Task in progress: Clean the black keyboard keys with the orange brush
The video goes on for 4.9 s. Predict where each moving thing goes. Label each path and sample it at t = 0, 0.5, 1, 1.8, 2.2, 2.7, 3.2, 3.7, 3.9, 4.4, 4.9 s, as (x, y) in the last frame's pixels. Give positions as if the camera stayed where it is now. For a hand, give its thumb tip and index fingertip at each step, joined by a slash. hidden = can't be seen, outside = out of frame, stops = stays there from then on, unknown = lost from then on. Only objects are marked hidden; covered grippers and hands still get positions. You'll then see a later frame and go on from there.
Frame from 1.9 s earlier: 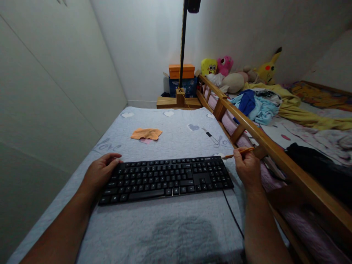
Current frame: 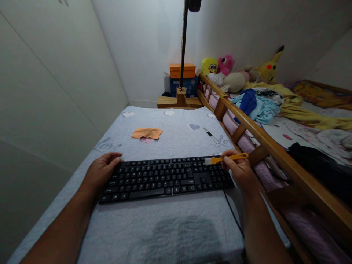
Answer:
small orange brush: (226, 158) (222, 162) (223, 161) (216, 161) (215, 162) (217, 164) (212, 162) (211, 163) (213, 165) (215, 162) (219, 164)
right hand: (224, 158)/(222, 160) (220, 160)/(218, 164) (220, 159)/(218, 164) (214, 160)/(212, 164) (214, 160)/(212, 165) (215, 161)/(213, 167) (210, 160)/(207, 164) (209, 161)/(207, 165) (211, 162)/(209, 167) (213, 160)/(211, 164) (216, 161)/(214, 166)

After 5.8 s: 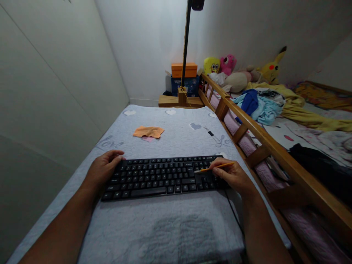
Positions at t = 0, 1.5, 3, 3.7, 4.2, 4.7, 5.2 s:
small orange brush: (215, 168) (227, 164) (215, 163) (216, 157) (221, 161) (216, 160) (217, 160)
right hand: (212, 168)/(210, 170) (226, 165)/(223, 168) (213, 164)/(211, 166) (213, 157)/(211, 157) (218, 158)/(216, 163) (214, 159)/(211, 162) (214, 158)/(212, 161)

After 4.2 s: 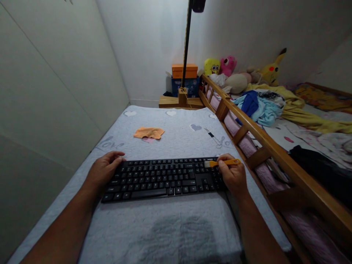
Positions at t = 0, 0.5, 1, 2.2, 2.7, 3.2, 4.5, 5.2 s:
small orange brush: (222, 163) (217, 162) (218, 161) (211, 161) (217, 168) (215, 160) (223, 159) (223, 163)
right hand: (219, 160)/(217, 165) (215, 160)/(212, 164) (215, 160)/(212, 162) (209, 160)/(206, 163) (214, 164)/(213, 171) (213, 158)/(210, 161) (220, 156)/(217, 159) (221, 158)/(219, 164)

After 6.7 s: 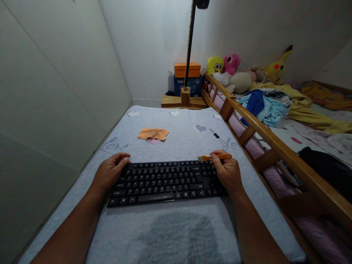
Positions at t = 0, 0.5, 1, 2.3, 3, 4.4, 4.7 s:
small orange brush: (215, 157) (217, 159) (217, 161) (221, 167) (220, 173) (220, 176) (219, 172)
right hand: (213, 154)/(210, 157) (215, 154)/(212, 159) (215, 156)/(213, 163) (218, 161)/(216, 168) (217, 167)/(216, 172) (216, 171)/(217, 177) (216, 167)/(216, 173)

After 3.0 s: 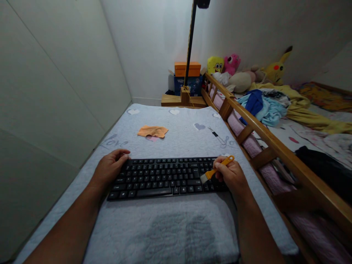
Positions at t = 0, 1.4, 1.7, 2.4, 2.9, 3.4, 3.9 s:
small orange brush: (217, 169) (217, 172) (216, 167) (218, 172) (217, 173) (218, 172) (225, 172)
right hand: (214, 163)/(214, 168) (213, 167)/(213, 172) (214, 163)/(213, 168) (214, 168)/(215, 172) (214, 170)/(214, 174) (214, 170)/(215, 173) (219, 168)/(221, 173)

